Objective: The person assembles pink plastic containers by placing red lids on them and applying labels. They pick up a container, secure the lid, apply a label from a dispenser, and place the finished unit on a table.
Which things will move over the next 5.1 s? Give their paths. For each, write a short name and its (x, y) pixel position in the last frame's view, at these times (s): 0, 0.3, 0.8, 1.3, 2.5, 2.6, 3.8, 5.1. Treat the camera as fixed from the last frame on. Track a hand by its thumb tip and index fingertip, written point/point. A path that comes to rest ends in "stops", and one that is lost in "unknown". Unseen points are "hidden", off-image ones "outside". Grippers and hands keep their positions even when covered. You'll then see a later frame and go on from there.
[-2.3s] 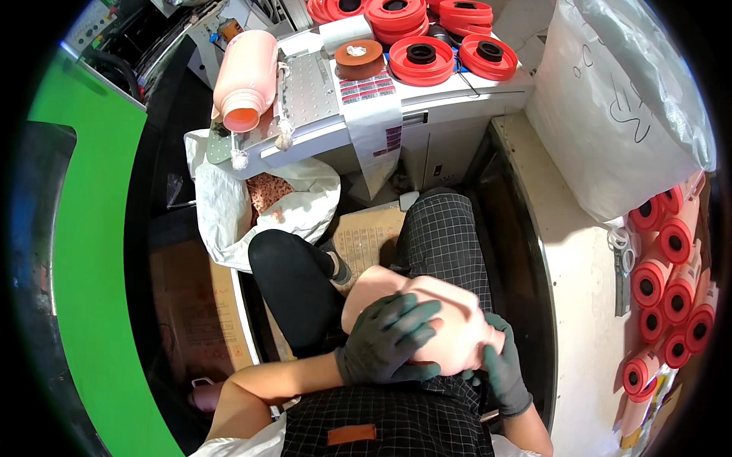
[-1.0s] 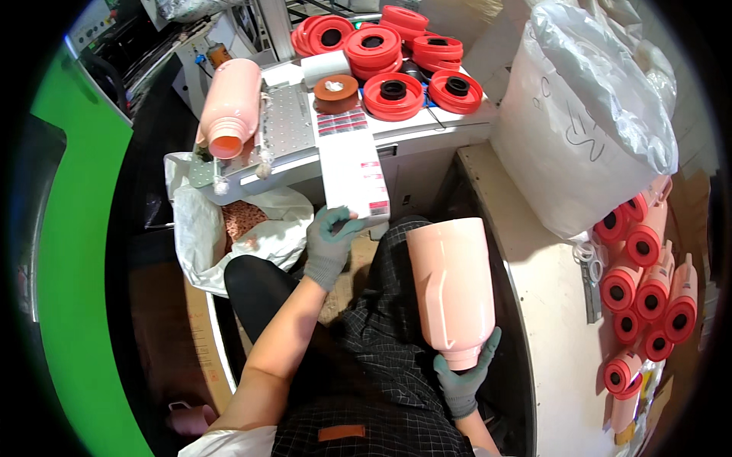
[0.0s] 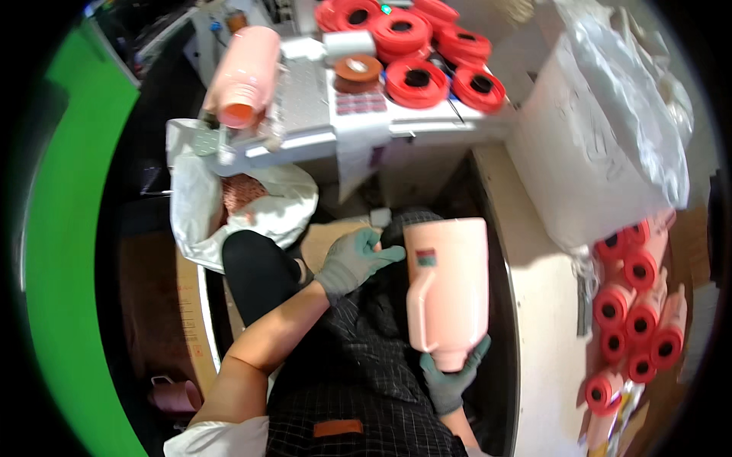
pink plastic jug body: (447, 290) (475, 235) (297, 83) (245, 65) (244, 77) stops
pink plastic jug body: (244, 75) (248, 67) (219, 265) (256, 328) (366, 326) (365, 327) (362, 344) (358, 329)
small barcode label: (426, 257) (464, 195) hidden hidden hidden hidden hidden hidden
left hand: (392, 252)/(373, 247) (267, 126)/(265, 100) (241, 327)/(209, 318) (284, 338)/(264, 316) (311, 286)/(314, 286) (310, 283)/(313, 280) (392, 301)/(388, 290) (328, 312)/(330, 295)
right hand: (430, 356)/(488, 330) (468, 312)/(522, 282) (319, 162)/(335, 88) (253, 123)/(230, 83) (405, 384)/(393, 360) (406, 374)/(396, 354) (364, 377)/(366, 359) (528, 311)/(540, 295)

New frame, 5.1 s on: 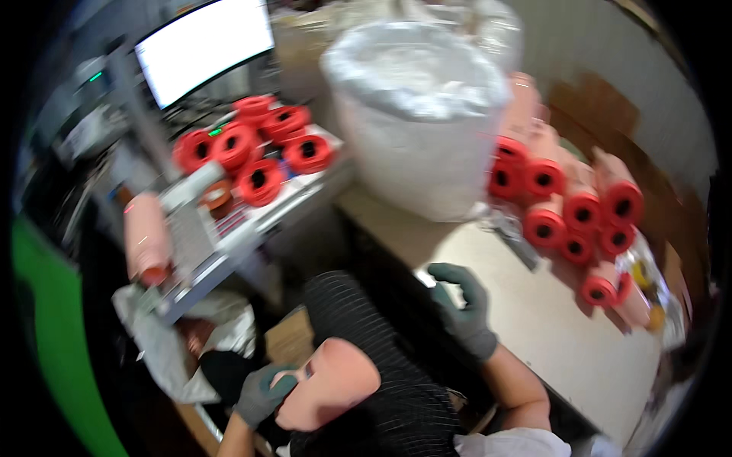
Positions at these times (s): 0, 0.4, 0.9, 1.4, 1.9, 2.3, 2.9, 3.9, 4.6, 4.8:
pink plastic jug body: (328, 384) (302, 382) (294, 376) (290, 373) (276, 387) (263, 395) (264, 394) (355, 320) (560, 122) (559, 126)
red round lid: (260, 182) (260, 182) (267, 181) (364, 321) (298, 349) (303, 365) (304, 355) (458, 248) (570, 148) (570, 153)
left hand: (293, 381)/(290, 369) (280, 391)/(276, 380) (269, 389)/(271, 381) (266, 386)/(266, 378) (291, 395)/(283, 383) (299, 402)/(286, 388) (329, 422)/(315, 403) (298, 407)/(293, 401) (314, 393)/(303, 381) (300, 391)/(283, 380)
right hand: (432, 292)/(433, 273) (297, 228)/(295, 216) (283, 210)/(280, 197) (386, 325)/(386, 308) (342, 364)/(327, 333) (342, 383)/(329, 353) (328, 363)/(326, 333) (491, 272)/(478, 246) (576, 146)/(573, 139) (528, 173)/(529, 165)

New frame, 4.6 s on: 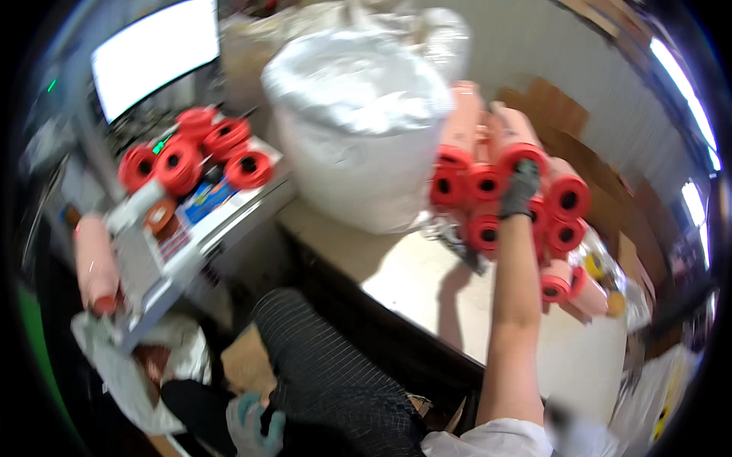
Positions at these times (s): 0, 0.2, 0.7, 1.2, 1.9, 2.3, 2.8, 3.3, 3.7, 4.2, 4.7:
pink plastic jug body: (514, 137) (515, 140) (517, 148) (519, 156) stops
pink plastic jug body: outside outside outside outside (204, 408) (264, 397) (254, 406) (248, 407) (247, 417) (255, 398) (261, 394)
red round lid: (523, 162) (524, 166) (527, 175) (530, 185) stops
small pink neck insert: hidden hidden hidden hidden (240, 347) (331, 379) hidden hidden hidden hidden (458, 223)
left hand: (278, 414)/(265, 403) (264, 412)/(245, 402) outside (196, 448)/(191, 447) (191, 451)/(180, 442) (303, 418)/(264, 387) (324, 407)/(312, 354) (285, 426)/(257, 382) (265, 444)/(233, 404) (258, 411)/(237, 370) (258, 400)/(238, 362)
right hand: (529, 159)/(526, 153) (479, 188)/(481, 180) (366, 270)/(368, 256) (413, 288)/(422, 275) (266, 422)/(232, 341) (302, 402)/(300, 362) (331, 401)/(321, 391) (330, 336)/(340, 319) (215, 350)/(212, 337) (423, 237)/(449, 213) (426, 258)/(428, 248)

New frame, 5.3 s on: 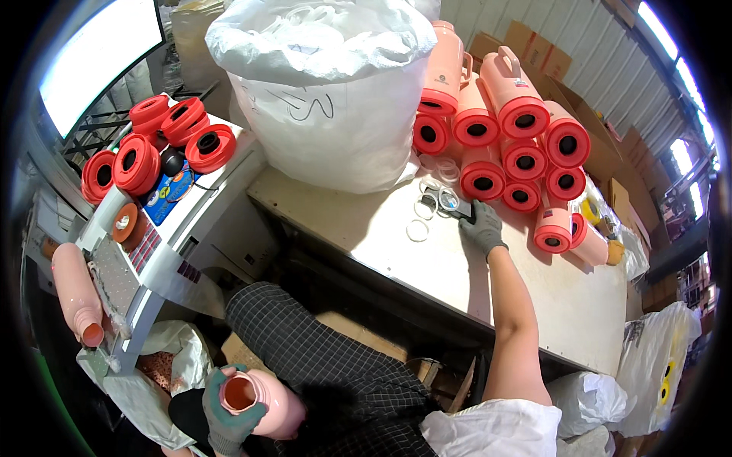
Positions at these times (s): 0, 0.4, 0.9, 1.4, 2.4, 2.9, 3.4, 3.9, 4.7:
pink plastic jug body: (265, 403) (265, 402) (261, 408) (265, 398) (258, 400) (264, 412) (238, 408) (251, 424) (304, 316)
flat dark rectangular tool: (455, 209) (491, 212) (306, 199) (289, 183) (304, 193) stops
white seal ring: (417, 230) (417, 230) (417, 230) (417, 230) (410, 236) (214, 367) hidden hidden hidden
left hand: (264, 408)/(229, 372) (268, 405)/(236, 371) (274, 416)/(240, 384) (282, 407)/(247, 370) (255, 407)/(225, 369) (259, 402)/(228, 380) (245, 411)/(232, 403) (235, 404)/(225, 396) (201, 342)/(189, 332)
right hand: (464, 219)/(472, 201) (496, 209)/(499, 193) (330, 218)/(334, 204) (302, 200)/(303, 189) (400, 234)/(406, 225) (239, 394)/(232, 381) (253, 431)/(238, 409) (254, 429)/(243, 410) (374, 322)/(364, 304)

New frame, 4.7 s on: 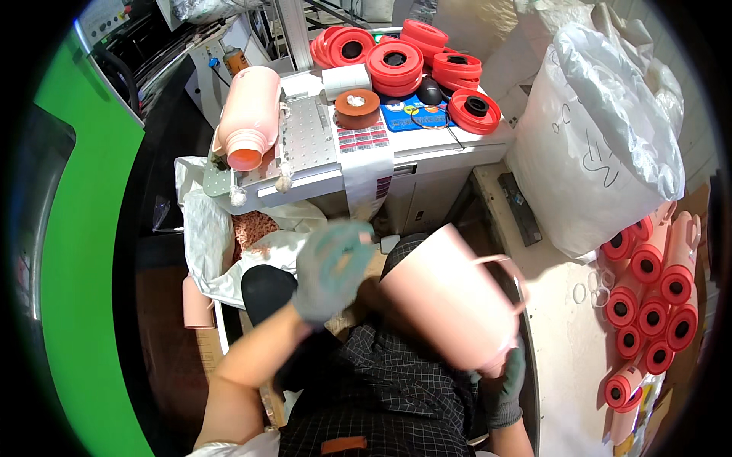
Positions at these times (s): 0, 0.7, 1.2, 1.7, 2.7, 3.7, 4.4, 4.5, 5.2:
pink plastic jug body: (249, 115) (249, 115) (249, 115) (249, 115) (249, 115) (224, 158) (293, 351) (295, 346) (335, 342)
pink plastic jug body: (453, 302) (463, 287) (460, 287) (457, 288) (444, 296) (384, 146) (247, 104) (213, 116) (221, 123)
white strip of labels: (366, 169) (371, 173) (371, 176) (339, 171) stops
small barcode label: hidden hidden hidden (416, 251) (416, 267) (339, 107) hidden hidden hidden
left hand: (373, 257)/(374, 241) (380, 167)/(373, 152) (377, 163)/(369, 155) (405, 252)/(403, 249) (409, 236)/(409, 237) (241, 217)/(220, 187) (321, 356)/(292, 311) (297, 350)/(275, 303) (317, 334)/(304, 294)
right hand: (505, 349)/(499, 329) (473, 357)/(513, 323) (463, 363)/(507, 326) (450, 360)/(503, 326) (432, 365)/(471, 343) (407, 225)/(427, 171) (262, 160)/(242, 139) (223, 181)/(209, 151) (501, 259)/(505, 251)

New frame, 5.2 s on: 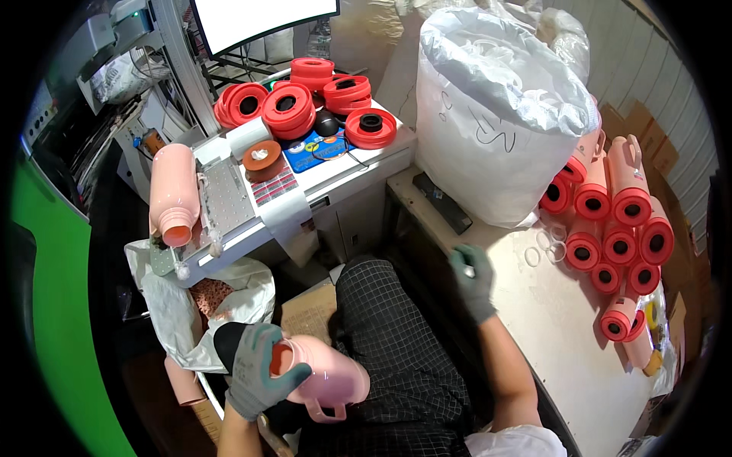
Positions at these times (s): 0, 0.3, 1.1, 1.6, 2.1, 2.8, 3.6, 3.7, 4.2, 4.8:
pink plastic jug body: (320, 372) (314, 374) (306, 321) (308, 341) (315, 353) (364, 346) (592, 79) (567, 85) hidden hidden
red round lid: (371, 127) (371, 127) (408, 299) (366, 293) (384, 316) (433, 301) (598, 123) (579, 106) hidden hidden
small barcode label: hidden hidden (331, 315) (313, 322) (334, 329) hidden hidden hidden hidden hidden
left hand: (303, 371)/(280, 337) (294, 375)/(271, 346) (238, 346)/(241, 333) (265, 359)/(264, 347) (260, 364)/(261, 354) (318, 396)/(278, 345) (353, 366)/(346, 335) (348, 361)/(342, 334) (233, 358)/(211, 353) (194, 378)/(200, 385)
right hand: (454, 256)/(456, 248) (372, 161)/(373, 151) (408, 315)/(414, 295) (371, 329)/(371, 286) (392, 358)/(384, 315) (440, 313)/(425, 299) (607, 99)/(606, 110) (573, 85)/(581, 97) (468, 241)/(474, 224) (306, 342)/(301, 335)

